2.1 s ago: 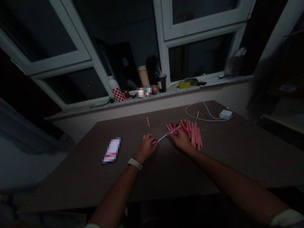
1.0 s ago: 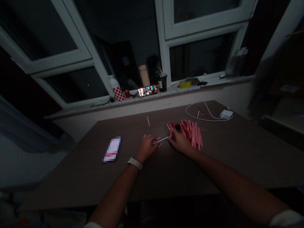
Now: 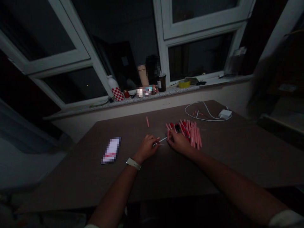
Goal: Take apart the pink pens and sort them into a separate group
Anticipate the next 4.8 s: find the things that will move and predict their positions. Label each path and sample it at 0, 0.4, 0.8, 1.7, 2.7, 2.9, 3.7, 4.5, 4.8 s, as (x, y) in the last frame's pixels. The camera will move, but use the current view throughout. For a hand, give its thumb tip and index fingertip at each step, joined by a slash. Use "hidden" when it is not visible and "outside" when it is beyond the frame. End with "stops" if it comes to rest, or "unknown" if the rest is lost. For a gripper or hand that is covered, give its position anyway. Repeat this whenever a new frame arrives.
pink pen barrel: (168, 134) (166, 140) (167, 139) (170, 138) (163, 139) (163, 139) (162, 139) stops
left hand: (160, 144)/(160, 144) (160, 145)/(159, 145) (161, 145)/(159, 145) (158, 140)/(155, 141) (155, 140)/(154, 140) (155, 140)/(155, 140) (159, 144)/(161, 141) (155, 144)/(157, 144) (156, 144)/(156, 143)
right hand: (169, 139)/(168, 131) (166, 144)/(165, 142) (167, 146)/(165, 144) (169, 142)/(169, 140) (168, 142)/(167, 138) (168, 142)/(167, 138) (170, 139)/(167, 137) (165, 145)/(162, 143) (165, 145)/(163, 144)

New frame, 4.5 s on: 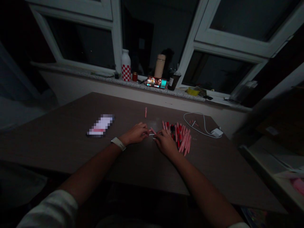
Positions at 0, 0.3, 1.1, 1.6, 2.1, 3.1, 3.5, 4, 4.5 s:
pink pen barrel: (154, 132) (154, 132) (155, 133) (157, 133) (157, 133) (157, 134) (158, 135) (155, 133) (160, 126)
left hand: (147, 135)/(149, 136) (148, 135)/(148, 135) (151, 132)/(151, 131) (153, 132)/(154, 131) (154, 132)/(155, 131) (155, 133)/(155, 132) (156, 135)/(156, 134) (151, 127)/(150, 126) (152, 128)/(151, 127)
right hand: (156, 139)/(154, 137) (157, 139)/(154, 138) (160, 134)/(158, 133) (159, 134)/(158, 133) (159, 134)/(157, 133) (156, 136)/(155, 133) (158, 134)/(156, 136) (157, 135)/(158, 135) (164, 130)/(163, 130)

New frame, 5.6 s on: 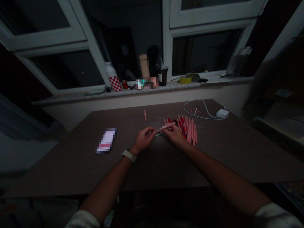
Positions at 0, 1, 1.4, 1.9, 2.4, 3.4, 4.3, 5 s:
pink pen barrel: (168, 126) (164, 132) (165, 133) (166, 130) (156, 134) (173, 119) hidden hidden
white pen refill: (159, 134) (159, 134) (159, 134) (159, 134) (159, 134) (159, 134) (156, 135) (153, 138)
right hand: (161, 129)/(162, 129) (157, 138)/(157, 138) (158, 138)/(158, 137) (159, 133)/(157, 133) (155, 139)/(154, 136) (170, 122)/(171, 115) (164, 132)/(161, 131) (161, 135)/(160, 134)

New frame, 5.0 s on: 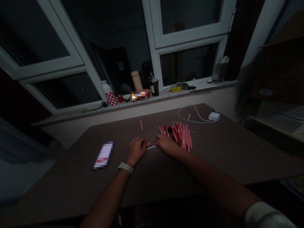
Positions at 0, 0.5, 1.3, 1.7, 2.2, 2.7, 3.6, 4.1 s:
white pen refill: (152, 148) (160, 133) (161, 132) (155, 139) (155, 139) (154, 141) (156, 137) (155, 138)
left hand: (148, 143)/(147, 143) (150, 140)/(150, 140) (150, 137)/(151, 137) (146, 141)/(147, 140) (146, 141)/(148, 140) (149, 143)/(148, 140) (147, 143)/(145, 143) (145, 140)/(144, 139)
right hand: (157, 144)/(156, 143) (167, 134)/(166, 133) (168, 134)/(164, 133) (163, 140)/(158, 139) (163, 140)/(158, 140) (162, 141)/(157, 142) (162, 139)/(159, 138) (163, 139)/(159, 138)

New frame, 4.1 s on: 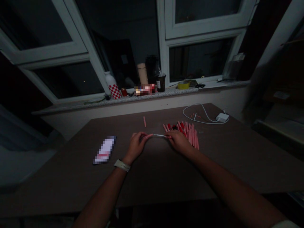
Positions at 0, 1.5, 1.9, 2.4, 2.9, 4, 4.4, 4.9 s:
pink pen tip section: (149, 136) (152, 139) (153, 140) (152, 139) (152, 142) stops
left hand: (150, 137)/(149, 136) (154, 140)/(156, 137) (154, 140)/(156, 138) (154, 141)/(157, 138) (154, 142)/(157, 140) stops
right hand: (168, 137)/(164, 136) (161, 143)/(162, 129) (161, 144)/(162, 130) (169, 140)/(165, 139) (161, 142)/(160, 140) (158, 144)/(159, 144) (159, 143)/(160, 146) (158, 144)/(158, 143)

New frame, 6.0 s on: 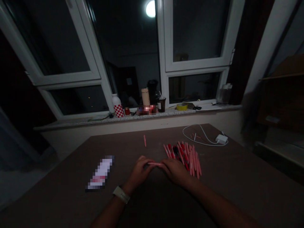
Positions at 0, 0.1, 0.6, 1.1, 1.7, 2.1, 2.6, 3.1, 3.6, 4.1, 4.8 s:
pink pen barrel: (158, 164) (160, 164) (159, 163) (163, 158) (157, 147) (140, 139) (144, 140) stops
pink pen tip section: (151, 163) (152, 163) (151, 162) (153, 163) (149, 156) (139, 144) (144, 144) stops
pink pen: (167, 151) (167, 151) (167, 151) (167, 151) (167, 151) (167, 151) (167, 151) (168, 153) (166, 155) (162, 156) (163, 158)
left hand: (155, 164)/(156, 163) (155, 163)/(156, 164) (155, 162)/(156, 161) (155, 162)/(157, 161) (149, 156)/(150, 155) (140, 144)/(140, 148) (144, 142)/(142, 147) (169, 148)/(165, 151) (170, 151)/(164, 153) (159, 161)/(160, 159) (159, 163)/(159, 163)
right hand: (160, 165)/(161, 167) (160, 166)/(161, 167) (163, 159)/(159, 163) (170, 149)/(162, 155) (171, 147)/(162, 152) (165, 153)/(161, 157) (162, 159)/(160, 163) (172, 149)/(173, 156) (172, 150)/(173, 157) (162, 158)/(164, 157) (162, 158)/(165, 162)

